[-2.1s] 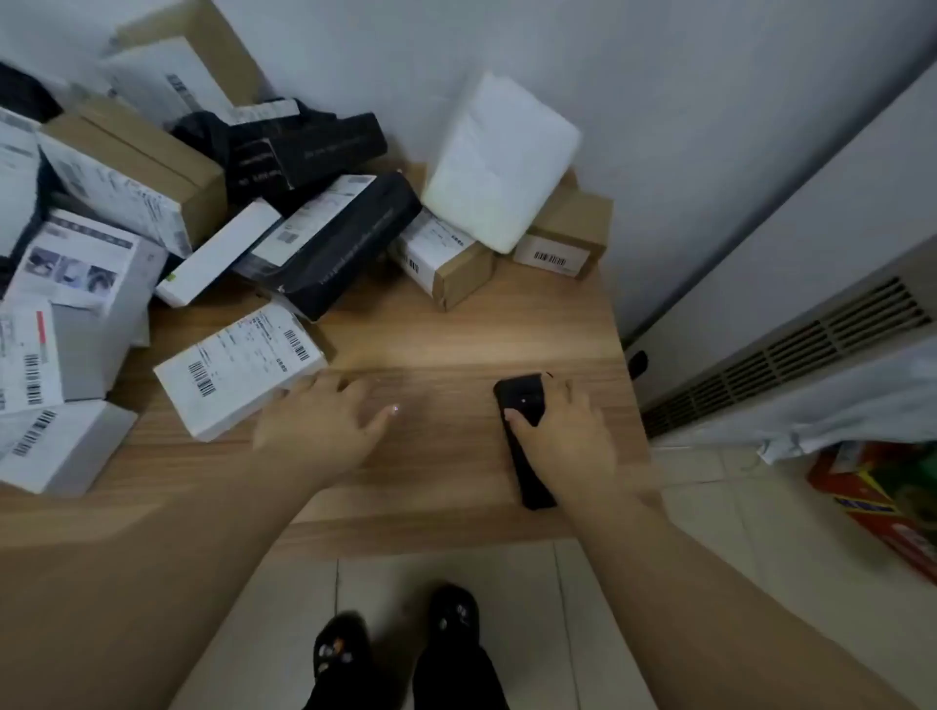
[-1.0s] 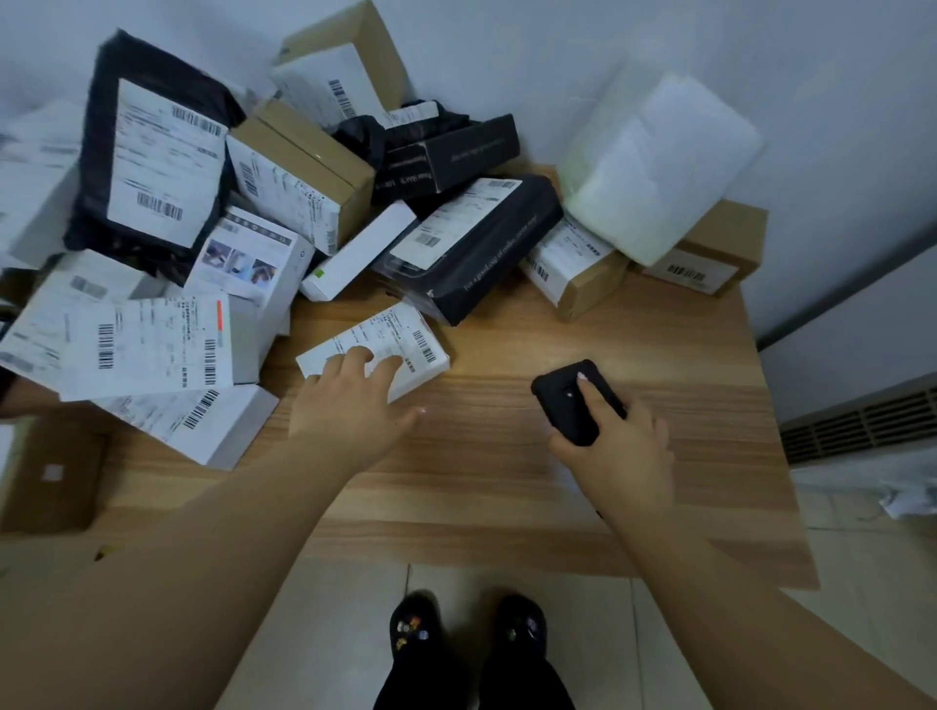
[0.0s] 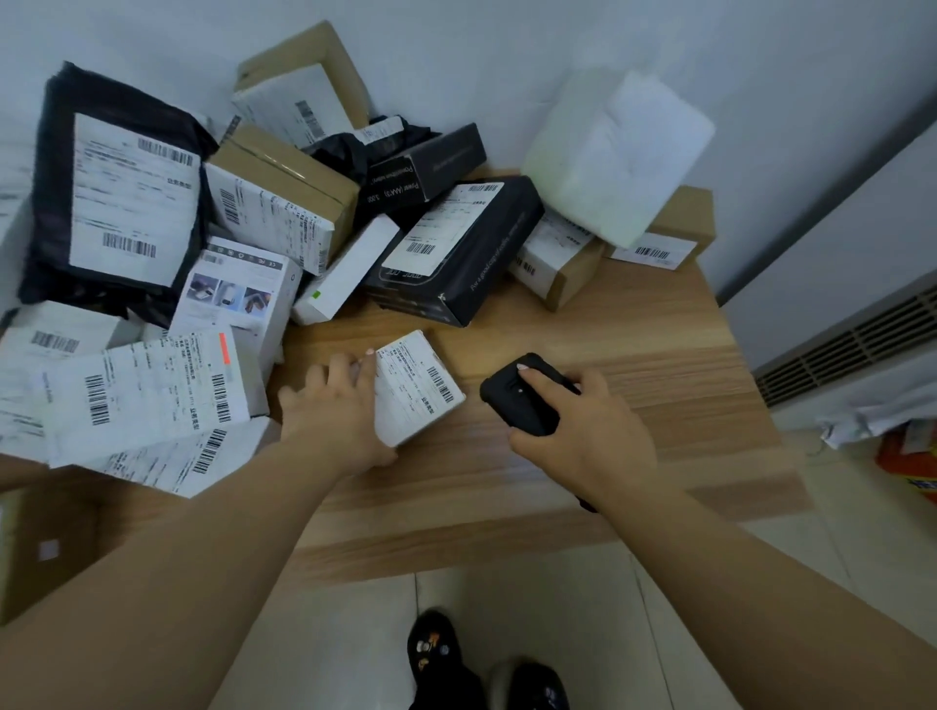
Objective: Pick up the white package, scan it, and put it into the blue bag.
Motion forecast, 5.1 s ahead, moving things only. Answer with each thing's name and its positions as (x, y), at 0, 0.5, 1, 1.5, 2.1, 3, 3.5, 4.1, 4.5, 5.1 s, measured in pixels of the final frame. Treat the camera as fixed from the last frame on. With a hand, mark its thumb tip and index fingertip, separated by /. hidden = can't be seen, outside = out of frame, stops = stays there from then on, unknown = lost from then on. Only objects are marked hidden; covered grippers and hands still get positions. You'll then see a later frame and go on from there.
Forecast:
black handheld scanner: (536, 407) (728, 468) outside (501, 639) hidden hidden outside outside outside outside
small white box with shipping label: (392, 395) (416, 368) (432, 417) outside hidden hidden outside outside outside outside
left hand: (403, 450)/(369, 342) (430, 469)/(362, 283) (440, 529)/(369, 317) (132, 608)/outside unknown
right hand: (510, 427)/(522, 358) (659, 497)/(616, 363) (852, 593)/(746, 421) (399, 622)/(306, 335) unknown

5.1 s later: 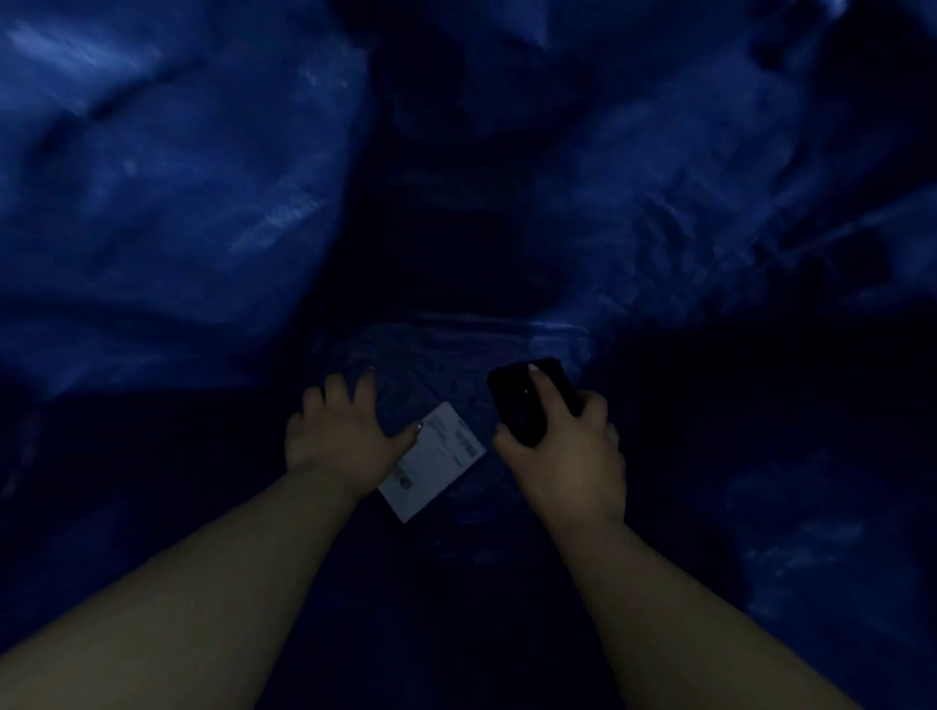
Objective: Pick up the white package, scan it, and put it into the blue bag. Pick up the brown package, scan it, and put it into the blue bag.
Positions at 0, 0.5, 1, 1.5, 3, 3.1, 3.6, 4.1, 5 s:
black handheld scanner: (536, 410) (791, 472) hidden hidden hidden hidden hidden hidden hidden
left hand: (422, 415)/(366, 360) (446, 480)/(338, 272) unknown
right hand: (497, 420)/(538, 358) (680, 545)/(788, 296) unknown

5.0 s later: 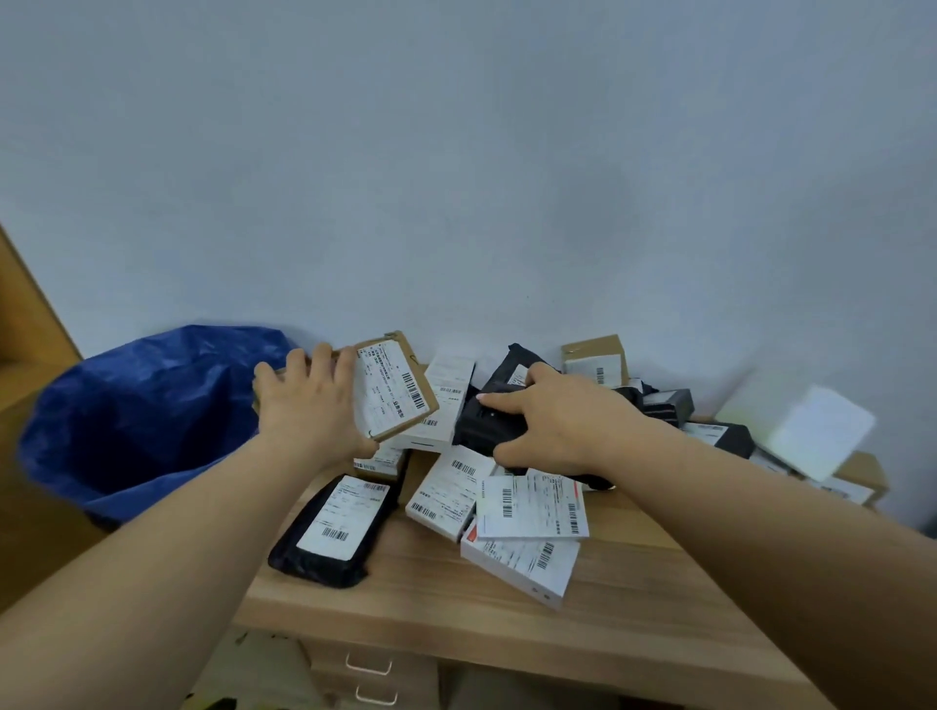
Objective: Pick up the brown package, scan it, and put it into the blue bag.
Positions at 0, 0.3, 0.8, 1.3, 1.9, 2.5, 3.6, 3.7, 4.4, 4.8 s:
black handheld scanner: (501, 425) (484, 406) (266, 378) outside (74, 320) (212, 342) (264, 494) (265, 499) (245, 436) (202, 379)
brown cardboard box with shipping label: (369, 391) (360, 396) (82, 449) outside outside (171, 362) (228, 504) (230, 507) (213, 475) (213, 475)
left hand: (394, 437)/(346, 344) (396, 438)/(326, 355) (126, 475)/outside outside outside (153, 369)/(160, 330) (223, 513)/(223, 483) (226, 518)/(224, 488) (199, 446)/(204, 428) (157, 384)/(169, 370)
right hand: (490, 441)/(471, 385) (470, 427)/(458, 362) (243, 398)/(255, 334) outside (50, 330)/(79, 296) (194, 343)/(226, 327) (251, 494)/(280, 482) (251, 499)/(280, 488) (230, 438)/(258, 425) (184, 381)/(219, 365)

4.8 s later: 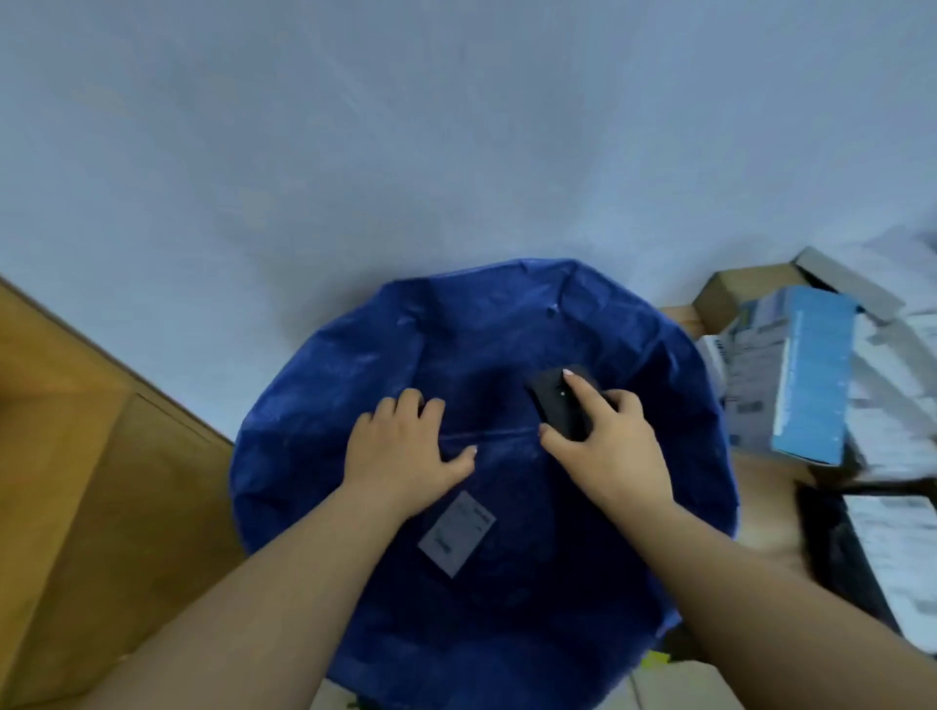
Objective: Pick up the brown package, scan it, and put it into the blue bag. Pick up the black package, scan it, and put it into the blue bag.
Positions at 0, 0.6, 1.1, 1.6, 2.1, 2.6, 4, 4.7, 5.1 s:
black handheld scanner: (565, 410) outside hidden hidden outside outside outside outside outside
black plastic mailer with shipping label: (883, 568) (883, 568) (883, 568) (883, 568) (883, 568) (883, 568) (882, 572) outside outside
left hand: (477, 441)/(440, 395) outside outside outside outside outside outside/(892, 590) outside outside
right hand: (539, 425)/(565, 369) outside unknown

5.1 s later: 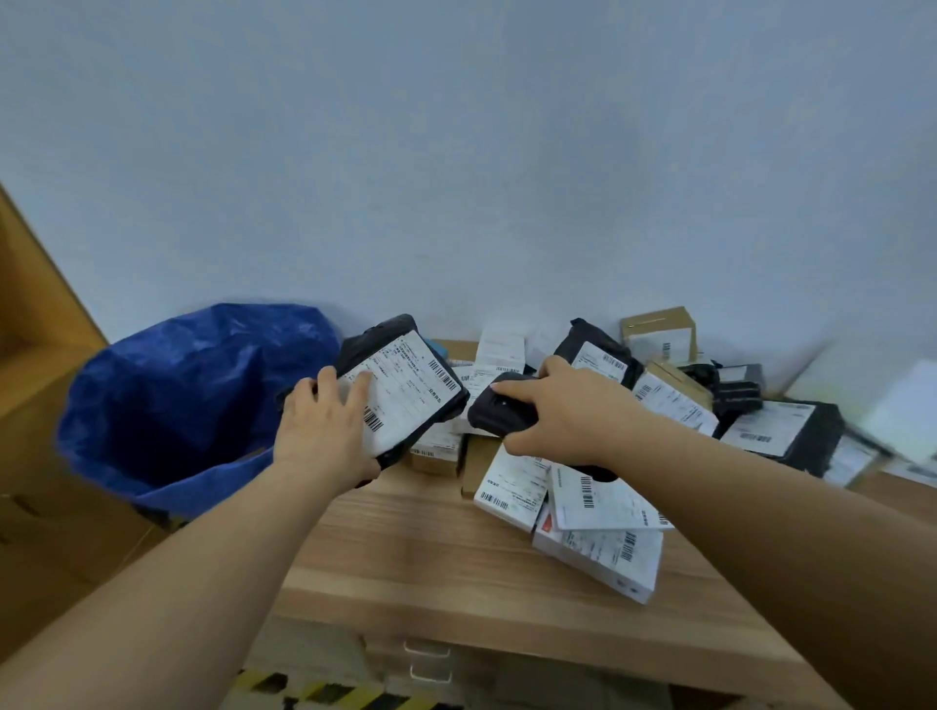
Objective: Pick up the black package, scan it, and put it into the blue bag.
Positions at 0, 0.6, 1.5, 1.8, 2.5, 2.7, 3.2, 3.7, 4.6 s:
black handheld scanner: (512, 411) (506, 396) (15, 347) (24, 336) (219, 339) (244, 370) (280, 432) (301, 484) (255, 368)
black plastic mailer with shipping label: (392, 389) (370, 385) outside outside (144, 332) (193, 355) (244, 427) (267, 480) (188, 406)
left hand: (378, 462)/(365, 372) (375, 460)/(335, 370) outside outside (154, 369)/(149, 336) (190, 389)/(197, 357) (232, 452)/(244, 426) (255, 505)/(267, 477) (214, 375)/(223, 350)
right hand: (501, 432)/(486, 376) (493, 417)/(482, 354) outside/(13, 302) outside/(29, 301) (199, 344)/(232, 323) (225, 371)/(261, 356) (267, 433)/(296, 420) (285, 485)/(313, 473) (238, 373)/(268, 354)

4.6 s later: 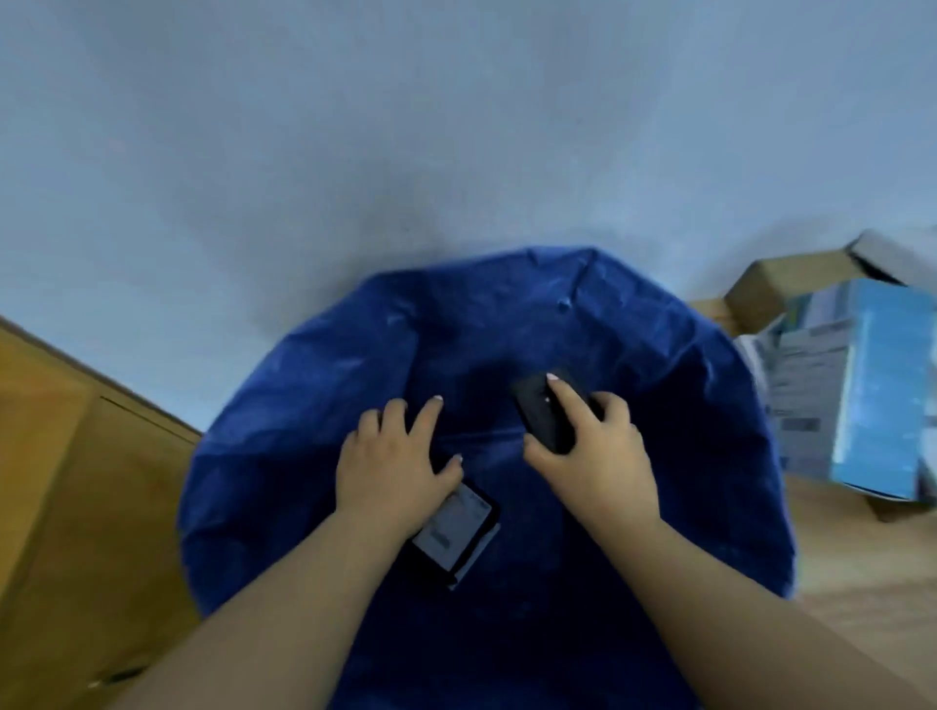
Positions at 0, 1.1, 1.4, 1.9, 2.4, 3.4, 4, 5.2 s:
black handheld scanner: (552, 417) hidden hidden hidden hidden outside outside outside

